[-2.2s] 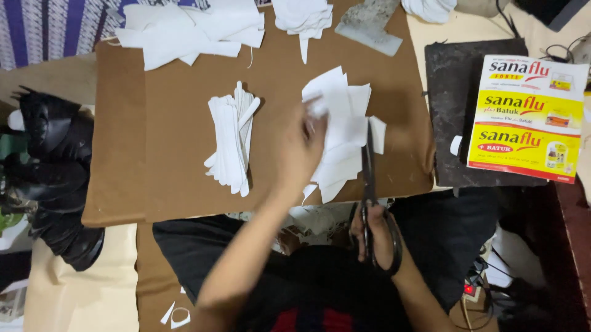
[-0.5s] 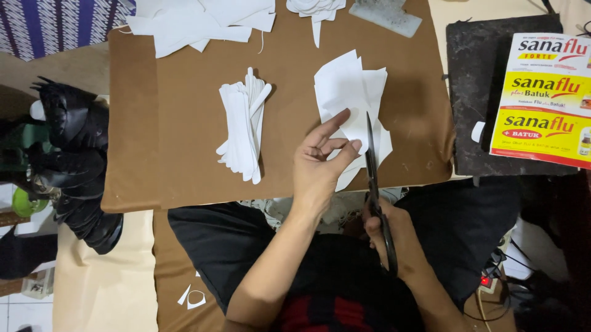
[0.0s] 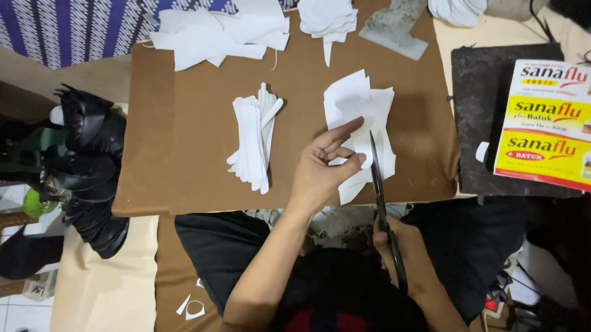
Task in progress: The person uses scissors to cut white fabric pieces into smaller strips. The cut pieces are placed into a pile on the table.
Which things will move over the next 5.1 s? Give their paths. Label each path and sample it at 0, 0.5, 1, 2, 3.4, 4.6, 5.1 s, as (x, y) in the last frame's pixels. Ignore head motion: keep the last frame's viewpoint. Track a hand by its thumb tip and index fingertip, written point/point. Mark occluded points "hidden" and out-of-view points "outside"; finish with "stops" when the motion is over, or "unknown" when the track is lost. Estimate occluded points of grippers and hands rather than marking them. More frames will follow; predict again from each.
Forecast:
large black scissors: (383, 212) (381, 213) (381, 207) (382, 202) (381, 197) (378, 180) (375, 165)
white fabric strip: (358, 134) (359, 131) (365, 139) (367, 139) (367, 153) (362, 152) (350, 137)
left hand: (363, 157)/(360, 122) (363, 159)/(360, 119) (368, 168)/(365, 125) (370, 161)/(364, 118) (369, 155)/(358, 108) (369, 131)/(356, 148) (363, 115)/(363, 122)
right hand: (379, 232)/(375, 244) (376, 234)/(377, 248) (378, 233)/(376, 241) (378, 225)/(374, 233) (367, 212)/(368, 223) (376, 204)/(369, 210) (376, 180)/(366, 194)

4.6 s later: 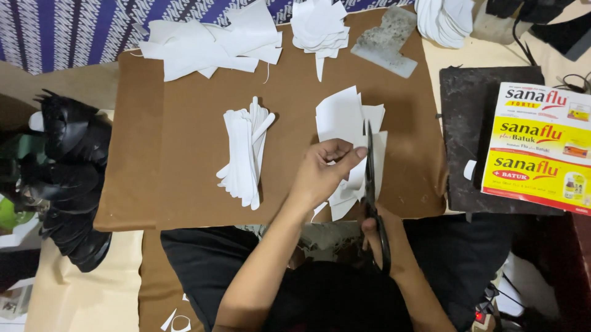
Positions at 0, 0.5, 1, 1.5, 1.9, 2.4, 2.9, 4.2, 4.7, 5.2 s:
large black scissors: (371, 198) (368, 183) (369, 180) (374, 187) (378, 161) (360, 148) (390, 163) (376, 240) (362, 228) (364, 225)
white fabric strip: (356, 171) (344, 156) (352, 139) (336, 137) (293, 146) (251, 153) hidden hidden hidden hidden
left hand: (364, 150)/(350, 167) (357, 135)/(358, 141) (359, 139)/(358, 144) (349, 144)/(349, 144) (309, 123)/(322, 123) (239, 140)/(232, 141) (333, 165)/(312, 164) (339, 164)/(340, 137) (342, 176)/(344, 146) (345, 179)/(345, 149)
right hand: (371, 224)/(363, 227) (370, 199)/(359, 211) (386, 186)/(362, 213) (378, 197)/(371, 219) (365, 185)/(385, 180) (332, 179)/(368, 172) (357, 174)/(378, 181) (363, 270)/(356, 241) (363, 260)/(351, 247) (363, 259)/(358, 257)

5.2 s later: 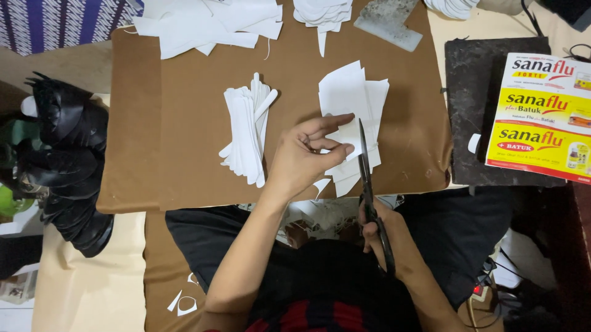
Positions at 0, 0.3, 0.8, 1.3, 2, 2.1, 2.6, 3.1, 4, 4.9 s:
white fabric strip: (349, 127) (349, 128) (349, 126) (350, 124) (351, 129) (351, 129) (349, 134) (355, 140) (357, 148) (359, 152)
left hand: (350, 149)/(351, 119) (351, 148)/(351, 118) (354, 149)/(355, 120) (353, 151)/(353, 121) (357, 156)/(356, 119) (357, 157)/(356, 119) (354, 143)/(350, 104) (361, 154)/(360, 113) (362, 155)/(359, 114) (359, 151)/(352, 103)
right hand: (368, 227)/(362, 228) (371, 229)/(358, 226) (369, 228)/(367, 233) (368, 225)/(370, 236) (370, 225)/(365, 235) (369, 226)/(367, 235) (366, 231)/(365, 240) (370, 221)/(367, 232) (370, 223)/(354, 219) (373, 226)/(351, 205)

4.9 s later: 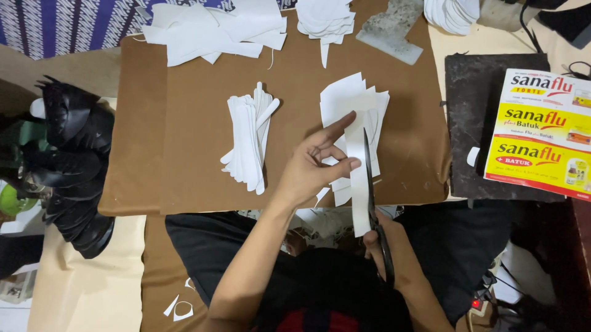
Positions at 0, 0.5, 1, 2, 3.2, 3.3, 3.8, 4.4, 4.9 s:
white fabric strip: (357, 163) (358, 167) (365, 179) (352, 184) (347, 139) (356, 147) (355, 145) (351, 146) (351, 136)
left hand: (358, 162)/(352, 115) (359, 165)/(350, 114) (365, 173)/(351, 183) (370, 161)/(353, 176) (332, 141)/(331, 140) (359, 153)/(356, 140) (359, 151)/(355, 148) (355, 154)/(350, 135) (356, 153)/(353, 133)
right hand: (371, 236)/(350, 215) (363, 233)/(353, 220) (371, 228)/(355, 226) (380, 233)/(363, 233) (386, 226)/(361, 243) (376, 225)/(353, 241) (362, 230)/(353, 235) (368, 231)/(344, 215) (368, 227)/(367, 245)

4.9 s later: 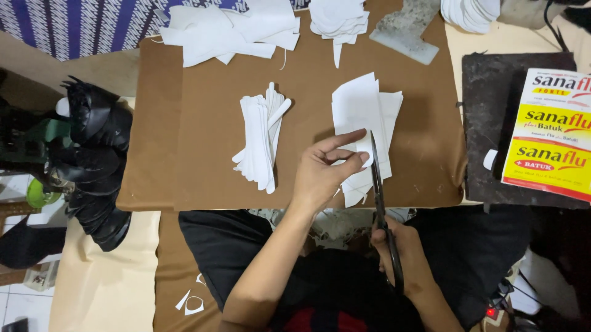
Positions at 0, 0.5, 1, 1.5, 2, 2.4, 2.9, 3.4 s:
white fabric strip: (362, 136) (359, 125) (366, 140) (359, 126) (369, 145) (363, 139) (371, 154) (375, 165)
left hand: (366, 154)/(364, 134) (367, 156)/(364, 121) (372, 165)/(369, 127) (367, 156)/(362, 115) (373, 165)/(368, 123) (366, 147)/(363, 106) (374, 160)/(368, 113) (377, 159)/(371, 109)
right hand: (377, 229)/(376, 247) (378, 234)/(374, 247) (378, 233)/(372, 244) (377, 240)/(373, 248) (379, 235)/(373, 242) (375, 237)/(374, 246) (374, 225)/(375, 234) (381, 232)/(365, 221)

